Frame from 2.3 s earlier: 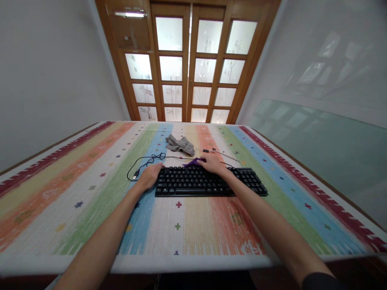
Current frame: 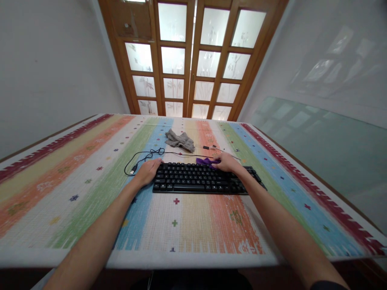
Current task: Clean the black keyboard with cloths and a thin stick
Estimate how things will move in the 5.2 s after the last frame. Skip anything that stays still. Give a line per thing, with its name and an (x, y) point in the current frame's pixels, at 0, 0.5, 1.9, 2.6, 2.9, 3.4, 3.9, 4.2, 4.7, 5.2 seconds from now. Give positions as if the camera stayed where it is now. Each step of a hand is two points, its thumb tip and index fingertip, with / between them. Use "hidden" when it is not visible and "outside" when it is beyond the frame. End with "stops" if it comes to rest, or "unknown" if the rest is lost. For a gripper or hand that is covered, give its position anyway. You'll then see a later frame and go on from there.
purple cleaning cloth: (206, 162) (210, 162) (210, 161) (219, 163) (217, 162) (223, 162) stops
right hand: (212, 165)/(211, 165) (215, 166)/(214, 166) (215, 162)/(214, 165) (223, 166)/(223, 168) (223, 164)/(223, 166) (227, 165)/(227, 165) (228, 166)/(229, 167) (228, 165)/(228, 166) (232, 168)/(230, 168) (232, 166)/(230, 166)

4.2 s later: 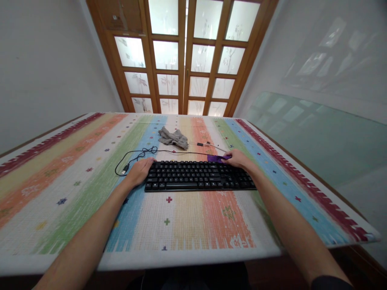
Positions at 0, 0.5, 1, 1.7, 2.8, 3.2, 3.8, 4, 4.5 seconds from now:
purple cleaning cloth: (218, 159) (220, 159) (220, 158) (218, 160) (214, 159) (213, 155) (209, 157) stops
right hand: (221, 161)/(222, 162) (225, 164)/(224, 164) (226, 162)/(224, 162) (222, 163)/(222, 164) (212, 162)/(220, 166) (211, 154)/(212, 156) (209, 163)/(212, 165) (209, 163)/(210, 164) (209, 157)/(207, 157)

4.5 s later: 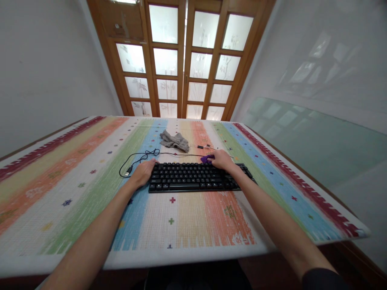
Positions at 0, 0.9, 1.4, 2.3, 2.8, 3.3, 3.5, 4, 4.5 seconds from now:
purple cleaning cloth: (207, 159) (157, 166) (159, 166) (164, 167) (166, 168) (167, 168) (167, 168) (171, 169) (171, 167)
right hand: (209, 159)/(208, 159) (157, 173)/(155, 174) (160, 173)/(159, 173) (166, 173)/(164, 172) (169, 174)/(168, 174) (169, 176)/(169, 175) (169, 176)/(170, 176) (175, 173)/(173, 174) (176, 171)/(172, 170)

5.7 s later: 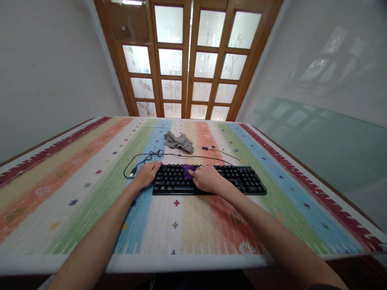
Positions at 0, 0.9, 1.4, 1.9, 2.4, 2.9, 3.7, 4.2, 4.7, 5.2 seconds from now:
purple cleaning cloth: (189, 171) (193, 171) (194, 171) (201, 170) (208, 169) (209, 170) (212, 171) (213, 172) (214, 172) (219, 174)
right hand: (194, 177)/(191, 175) (197, 178)/(195, 175) (203, 174)/(193, 171) (211, 173)/(202, 172) (218, 173)/(209, 171) (220, 174)/(208, 171) (223, 176)/(212, 170) (225, 176)/(215, 171) (226, 177)/(215, 171) (230, 174)/(219, 171)

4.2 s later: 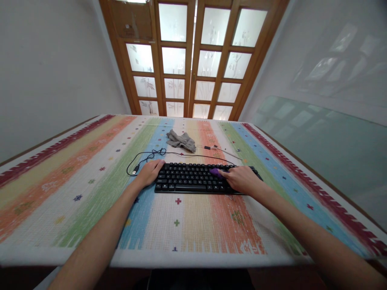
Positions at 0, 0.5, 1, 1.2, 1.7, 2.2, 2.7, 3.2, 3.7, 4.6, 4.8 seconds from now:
purple cleaning cloth: (215, 172) (216, 171) (220, 173) (225, 163) (219, 168) (226, 169) (217, 167) (218, 169) (224, 170) (213, 166) (188, 164)
right hand: (227, 176)/(217, 170) (228, 177)/(217, 170) (232, 174)/(221, 170) (232, 165)/(224, 160) (227, 175)/(218, 170) (231, 177)/(225, 175) (219, 173)/(215, 174) (226, 175)/(217, 172) (231, 176)/(223, 171) (215, 168)/(213, 169) (193, 168)/(190, 167)

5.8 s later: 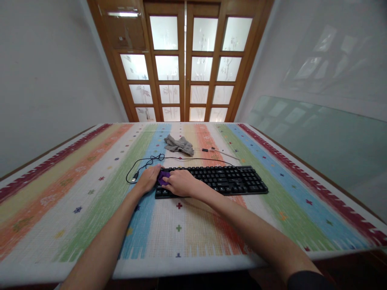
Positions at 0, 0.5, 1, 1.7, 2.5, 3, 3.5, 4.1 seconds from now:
purple cleaning cloth: (163, 176) (163, 177) (161, 178) (165, 175) (169, 176) (171, 177) (174, 177) (175, 178)
left hand: (160, 165)/(164, 172) (160, 166)/(165, 172) (160, 165)/(165, 172) (160, 165)/(165, 173) (165, 169)/(165, 172) (168, 173)/(166, 170) stops
right hand: (161, 186)/(165, 184) (161, 186)/(164, 184) (155, 187)/(159, 186) (167, 181)/(166, 181) (170, 186)/(168, 180) (170, 185)/(168, 179) (172, 185)/(174, 181) (174, 184)/(174, 180)

